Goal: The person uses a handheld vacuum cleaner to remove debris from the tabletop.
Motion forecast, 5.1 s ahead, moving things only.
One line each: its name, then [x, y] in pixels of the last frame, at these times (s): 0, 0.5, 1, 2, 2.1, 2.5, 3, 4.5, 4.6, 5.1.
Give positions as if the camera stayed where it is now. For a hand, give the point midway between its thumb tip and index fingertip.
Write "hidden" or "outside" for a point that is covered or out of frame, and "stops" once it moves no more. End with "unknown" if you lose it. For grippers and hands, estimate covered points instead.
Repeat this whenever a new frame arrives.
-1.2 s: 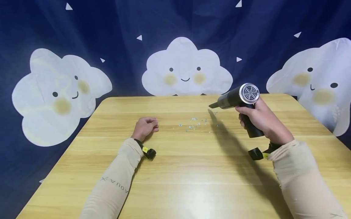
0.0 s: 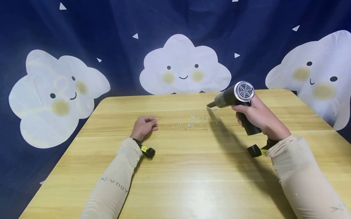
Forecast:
black handheld vacuum cleaner: [238, 99] [239, 98] [240, 97] [243, 97] [244, 96] [243, 97] [243, 98] [237, 101] [236, 101] [231, 103]
right hand: [231, 101] [232, 100] [233, 100] [235, 100] [235, 100] [236, 100] [235, 100] [230, 104] [230, 104] [225, 107]

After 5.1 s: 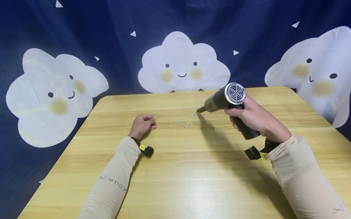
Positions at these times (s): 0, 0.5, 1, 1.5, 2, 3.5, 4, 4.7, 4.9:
black handheld vacuum cleaner: [229, 102] [226, 103] [226, 103] [225, 103] [224, 104] [223, 105] [221, 106] stops
right hand: [223, 105] [220, 107] [220, 109] [220, 109] [219, 110] [218, 110] [217, 112] stops

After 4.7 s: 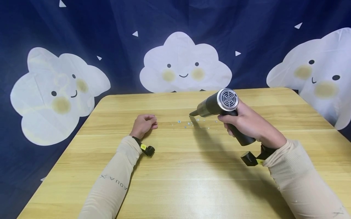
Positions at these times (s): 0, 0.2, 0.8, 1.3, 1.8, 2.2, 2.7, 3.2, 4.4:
black handheld vacuum cleaner: [221, 107] [221, 107] [221, 107] [220, 108] [217, 110] [216, 112] [216, 112] [215, 112] [212, 115]
right hand: [216, 112] [216, 112] [215, 112] [215, 112] [212, 115] [210, 118] [210, 118] [209, 118] [206, 120]

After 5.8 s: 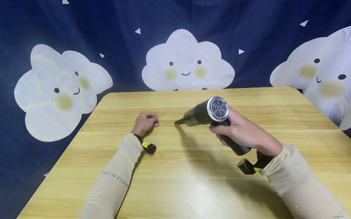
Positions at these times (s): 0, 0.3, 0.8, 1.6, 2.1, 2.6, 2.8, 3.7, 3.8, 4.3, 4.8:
black handheld vacuum cleaner: [212, 116] [211, 117] [211, 118] [219, 114] stops

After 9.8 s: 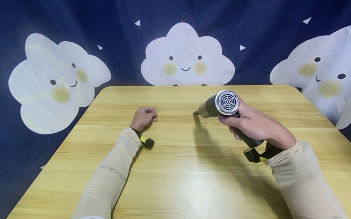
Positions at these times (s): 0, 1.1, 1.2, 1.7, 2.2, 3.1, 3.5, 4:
black handheld vacuum cleaner: [223, 110] [226, 108] [225, 108] [228, 105] [229, 105] [235, 100] [242, 97] [247, 97]
right hand: [218, 113] [220, 110] [220, 109] [222, 105] [224, 104] [229, 104] [234, 101] [240, 102]

